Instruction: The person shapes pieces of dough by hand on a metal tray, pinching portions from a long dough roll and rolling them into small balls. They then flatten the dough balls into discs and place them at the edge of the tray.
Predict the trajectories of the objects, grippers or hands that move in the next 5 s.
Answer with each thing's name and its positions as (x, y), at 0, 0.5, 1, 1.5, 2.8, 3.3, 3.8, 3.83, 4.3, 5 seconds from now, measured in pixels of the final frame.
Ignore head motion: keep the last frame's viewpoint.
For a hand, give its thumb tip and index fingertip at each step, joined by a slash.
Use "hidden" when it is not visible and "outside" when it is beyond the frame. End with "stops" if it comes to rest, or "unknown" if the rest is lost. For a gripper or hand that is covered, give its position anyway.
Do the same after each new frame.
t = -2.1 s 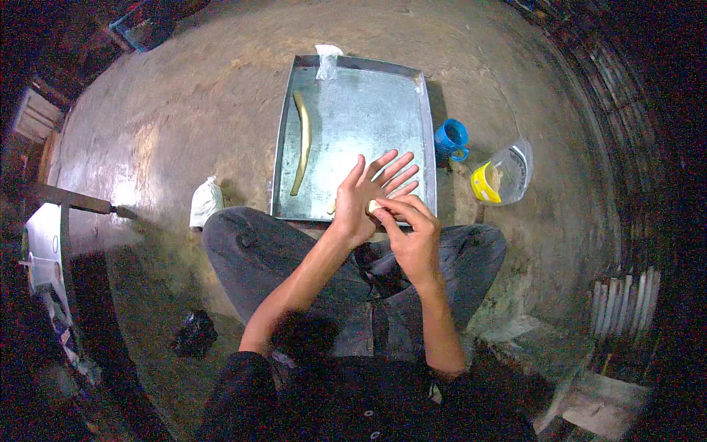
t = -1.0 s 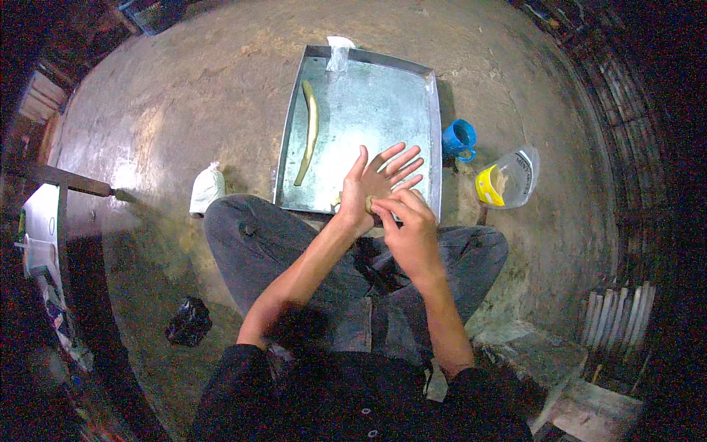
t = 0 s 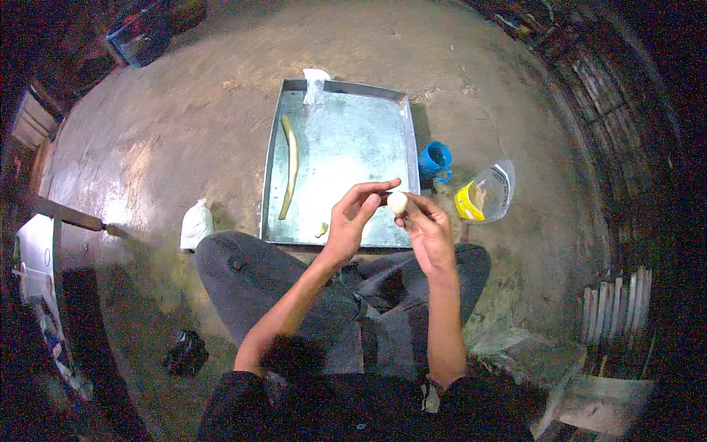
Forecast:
small pale dough piece: (397, 202) (393, 210) (350, 238) (347, 241) (351, 245) (349, 244) (350, 242) (349, 243) (336, 235) (336, 231)
left hand: (375, 195)/(385, 183) (373, 195)/(389, 184) (334, 172)/(383, 165) (318, 172)/(390, 165) unknown
right hand: (406, 206)/(399, 195) (400, 213)/(396, 203) (361, 243)/(361, 218) (352, 252)/(351, 238) (352, 256)/(354, 239) (351, 258)/(354, 238) (341, 264)/(346, 231) (339, 265)/(342, 233) (331, 271)/(341, 227) (328, 270)/(341, 226)

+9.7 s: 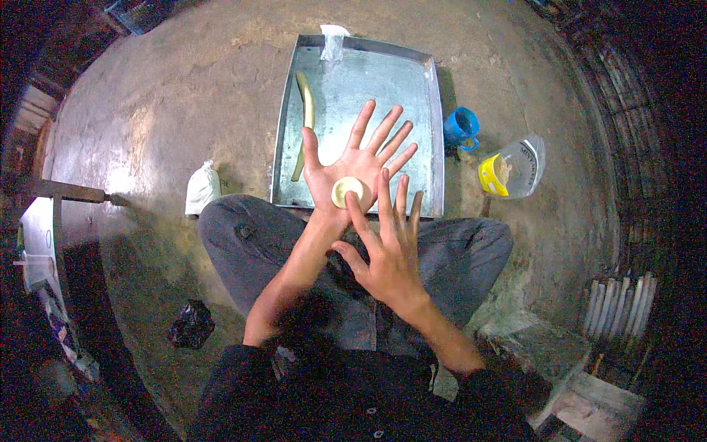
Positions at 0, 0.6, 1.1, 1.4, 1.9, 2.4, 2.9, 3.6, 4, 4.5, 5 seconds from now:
small pale dough piece: (347, 192) (351, 197) (361, 204) (360, 204) (365, 204) (361, 202) (360, 200) (362, 205) stops
left hand: (297, 128)/(376, 101) (304, 126)/(394, 106) (318, 130)/(402, 113) (316, 133)/(404, 114) unknown
right hand: (333, 244)/(349, 190) (368, 200)/(418, 151) (372, 191)/(366, 185) (371, 191)/(370, 184) (358, 193)/(370, 170) (357, 199)/(364, 176) (361, 195)/(359, 181) (377, 189)/(370, 180) (372, 191)/(367, 185) (369, 192)/(365, 183) (376, 194)/(370, 188)

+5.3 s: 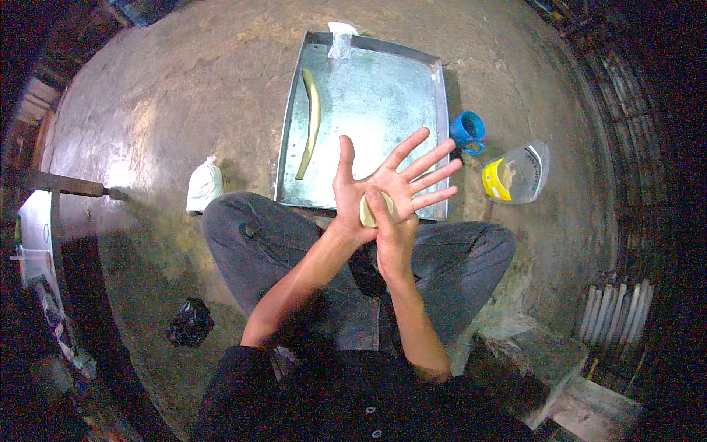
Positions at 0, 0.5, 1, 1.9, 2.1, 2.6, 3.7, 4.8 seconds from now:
right hand: (376, 190)/(377, 183) (371, 197)/(371, 185) (376, 198)/(375, 190) (381, 200)/(374, 191) (374, 203)/(377, 186) (386, 201)/(384, 192) (392, 201)/(383, 189) (382, 201)/(383, 183)

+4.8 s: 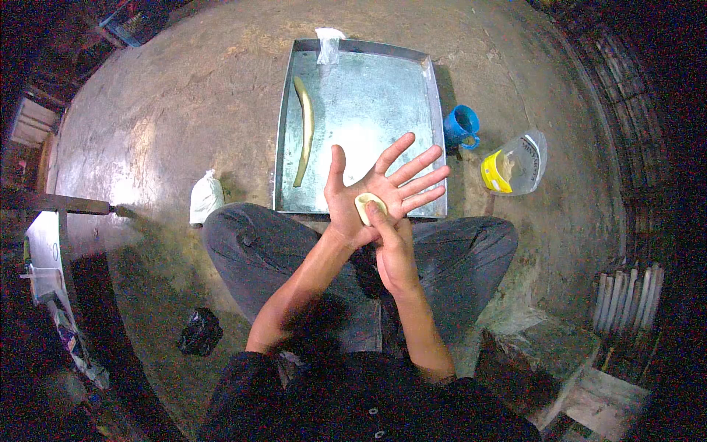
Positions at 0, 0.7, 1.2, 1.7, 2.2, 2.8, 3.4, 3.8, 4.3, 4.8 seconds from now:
small pale dough piece: (370, 208) (368, 204) (365, 201) (366, 201) (362, 199) (360, 197) (362, 196) (365, 198) (361, 195) (358, 194)
left hand: (324, 144)/(409, 132) (322, 142)/(399, 125) (320, 141)/(393, 124) (322, 141)/(392, 122) (322, 140)/(390, 123) (322, 140)/(386, 122) (321, 140)/(385, 121) (326, 139)/(389, 123) (331, 138)/(384, 124) (325, 139)/(380, 122)
right hand: (374, 202)/(376, 184) (392, 225)/(411, 207) (366, 220)/(383, 196) (371, 213)/(385, 196) (365, 211)/(374, 200) (362, 214)/(371, 195) (365, 211)/(377, 192) (382, 200)/(386, 192) (371, 207)/(375, 191) (368, 213)/(370, 190)

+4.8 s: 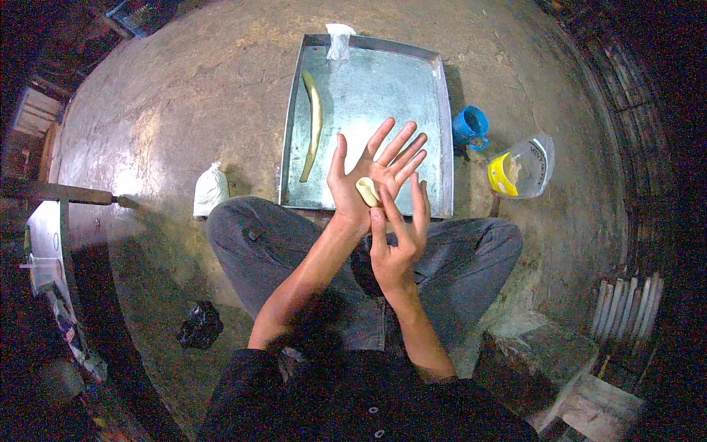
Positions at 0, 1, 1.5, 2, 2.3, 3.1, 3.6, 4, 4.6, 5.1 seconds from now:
small pale dough piece: (368, 191) (359, 189) (370, 184) (403, 177) (412, 178) (415, 173) (417, 176) (417, 177) (420, 173) (416, 167)
left hand: (337, 134)/(391, 120) (322, 130)/(390, 112) (352, 131)/(390, 124) (387, 147)/(392, 142) (401, 170)/(405, 165) (418, 182)/(418, 160) (418, 186)/(422, 165) (417, 179)/(419, 166) (412, 169)/(411, 162) (408, 161)/(409, 155)
right hand: (377, 210)/(380, 187) (364, 215)/(367, 189) (372, 202)/(382, 186) (414, 189)/(397, 182) (423, 187)/(408, 179) (421, 193)/(433, 177) (425, 192)/(431, 177) (428, 188)/(420, 177) (433, 182)/(426, 172) (414, 188)/(428, 166)

